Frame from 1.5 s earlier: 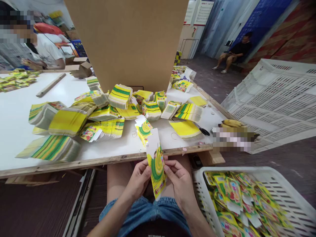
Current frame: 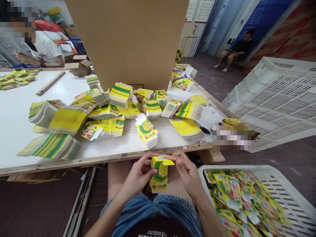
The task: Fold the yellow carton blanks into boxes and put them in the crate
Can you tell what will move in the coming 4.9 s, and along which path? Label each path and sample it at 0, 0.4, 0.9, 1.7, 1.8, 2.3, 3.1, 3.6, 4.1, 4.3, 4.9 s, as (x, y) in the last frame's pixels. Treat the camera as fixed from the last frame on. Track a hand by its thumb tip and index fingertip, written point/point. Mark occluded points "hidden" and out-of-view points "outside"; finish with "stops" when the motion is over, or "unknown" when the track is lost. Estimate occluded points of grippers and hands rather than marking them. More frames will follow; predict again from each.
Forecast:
yellow carton: (147, 130) (147, 130) (147, 130) (147, 130) (147, 131) (166, 153) (155, 165) (156, 167) (157, 174) (158, 175) (159, 168)
left hand: (159, 170)/(159, 156) (161, 170)/(161, 153) (159, 169)/(159, 153) (151, 145)/(153, 137) (149, 146)/(154, 140) (156, 167)/(154, 149) (154, 159)/(155, 154) (154, 165)/(149, 147) (157, 176)/(155, 161) (158, 179)/(156, 165) (158, 170)/(157, 154)
right hand: (172, 161)/(165, 160) (165, 165)/(165, 156) (165, 163)/(164, 155) (186, 163)/(185, 160) (176, 159)/(174, 159) (173, 159)/(172, 156) (159, 164)/(160, 168) (163, 166)/(166, 149) (165, 166)/(162, 159) (166, 163)/(165, 167) (163, 165)/(161, 154)

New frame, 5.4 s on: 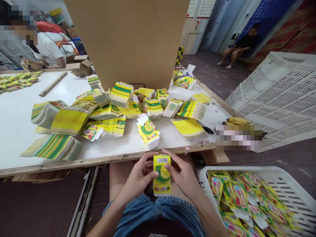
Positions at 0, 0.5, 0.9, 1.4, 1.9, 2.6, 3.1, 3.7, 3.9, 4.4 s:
yellow carton: (148, 130) (148, 130) (148, 129) (159, 161) (156, 165) (160, 179) (159, 174) (164, 176) (187, 168) hidden
left hand: (161, 172)/(159, 155) (160, 148)/(158, 134) (152, 145)/(156, 141) (148, 161)/(149, 147) (153, 163)/(158, 157) (158, 179)/(155, 162) (159, 173)/(157, 157) (165, 174)/(162, 158) (168, 164)/(167, 149) (152, 147)/(156, 142)
right hand: (166, 165)/(163, 151) (222, 170)/(221, 163) (175, 155)/(171, 156) (169, 163)/(169, 159) (161, 168)/(159, 167) (166, 167)/(163, 164) (168, 163)/(161, 157) (165, 164)/(162, 156) (189, 162)/(186, 156) (172, 161)/(171, 160)

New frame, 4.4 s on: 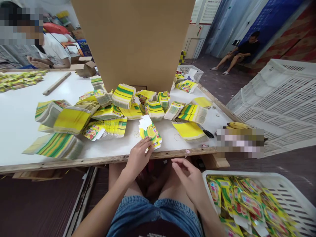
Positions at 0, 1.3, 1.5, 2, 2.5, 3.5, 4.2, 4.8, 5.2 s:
yellow carton: (149, 134) (156, 167) (155, 168) (157, 172) (159, 182) (164, 181) hidden hidden hidden
yellow carton: hidden (148, 131) (148, 131) (148, 131) (148, 131) (148, 131) (150, 133) (172, 153) (158, 169)
left hand: (153, 149)/(156, 144) (153, 166)/(160, 160) (153, 161)/(156, 159) (155, 174)/(151, 154) (158, 182)/(154, 156) (165, 178)/(162, 161) (151, 148)/(156, 144) (163, 179)/(173, 173) (152, 162)/(165, 158)
right hand: (173, 163)/(171, 162) (162, 168)/(162, 163) (159, 169)/(159, 171) (163, 172)/(164, 157) (167, 167)/(166, 154) (166, 166)/(163, 160) (178, 166)/(176, 167) (178, 161)/(176, 160) (165, 170)/(165, 167)

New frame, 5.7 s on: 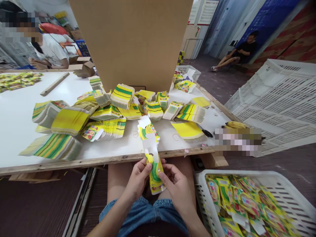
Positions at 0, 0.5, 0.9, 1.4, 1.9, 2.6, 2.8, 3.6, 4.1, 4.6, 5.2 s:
yellow carton: (155, 169) (158, 168) (160, 185) (160, 179) (163, 181) hidden hidden hidden hidden hidden hidden
yellow carton: (147, 128) (147, 128) (147, 128) (147, 128) (147, 128) (151, 131) (162, 147) (161, 170) (163, 173) (164, 185) (162, 182)
left hand: (154, 163)/(158, 160) (156, 169)/(148, 151) (158, 183)/(155, 164) (159, 178)/(159, 162) (161, 177)/(159, 160) (150, 147)/(155, 144) (150, 164)/(158, 158) (157, 167)/(162, 161) (159, 174)/(154, 153) (161, 183)/(160, 161) (162, 178)/(162, 161)
right hand: (159, 172)/(159, 169) (162, 169)/(166, 156) (166, 169)/(164, 173) (163, 172)/(162, 161) (166, 167)/(163, 160) (184, 168)/(181, 169) (174, 158)/(168, 158) (164, 173)/(162, 170) (166, 171)/(168, 155) (173, 166)/(167, 158) (166, 172)/(165, 163)

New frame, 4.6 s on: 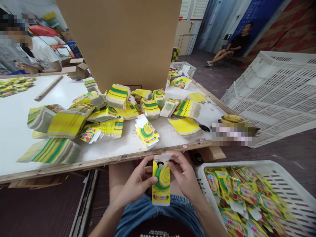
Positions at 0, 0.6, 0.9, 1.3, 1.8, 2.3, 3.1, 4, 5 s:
yellow carton: (161, 180) (160, 177) (160, 176) (159, 176) (193, 182) (234, 188) stops
yellow carton: (147, 131) (147, 131) (147, 131) (147, 131) (145, 129) (162, 145) (159, 167) (159, 182) (162, 174)
left hand: (160, 179)/(158, 158) (160, 174)/(160, 158) (160, 173)/(159, 157) (159, 173)/(157, 155) (157, 150)/(154, 135) (154, 163)/(162, 157) (156, 162)/(162, 156) (161, 182)/(159, 164) (160, 172)/(159, 154)
right hand: (170, 162)/(164, 154) (165, 168)/(163, 159) (163, 170)/(163, 159) (166, 166)/(162, 157) (211, 164)/(212, 160) (173, 154)/(170, 153) (163, 168)/(162, 163) (167, 167)/(164, 166) (164, 166)/(164, 154)

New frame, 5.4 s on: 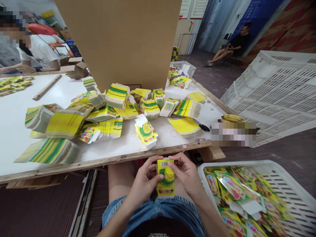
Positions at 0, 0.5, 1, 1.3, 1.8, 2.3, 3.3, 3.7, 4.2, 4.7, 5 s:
yellow carton: (146, 130) (145, 130) (169, 152) (161, 171) (162, 171) (167, 184) (163, 180) (205, 173) hidden hidden hidden
yellow carton: hidden hidden (147, 130) (147, 130) (147, 130) (147, 130) (147, 130) (147, 130) (148, 135) (154, 173) (152, 177)
left hand: (166, 175)/(163, 159) (150, 146)/(150, 136) (157, 178)/(165, 168) (152, 167)/(158, 156) (158, 165)/(158, 158) (161, 181)/(159, 164) (162, 175)/(160, 158) (163, 160)/(162, 143) (146, 152)/(152, 146) (147, 171)/(152, 155) (150, 179)/(159, 163)
right hand: (168, 162)/(169, 161) (207, 166)/(209, 164) (172, 156)/(169, 155) (165, 169)/(166, 165) (164, 170)/(165, 174) (170, 168)/(166, 167) (165, 166)/(163, 158) (205, 164)/(203, 156) (174, 159)/(168, 159) (165, 173)/(164, 165) (161, 177)/(159, 171)

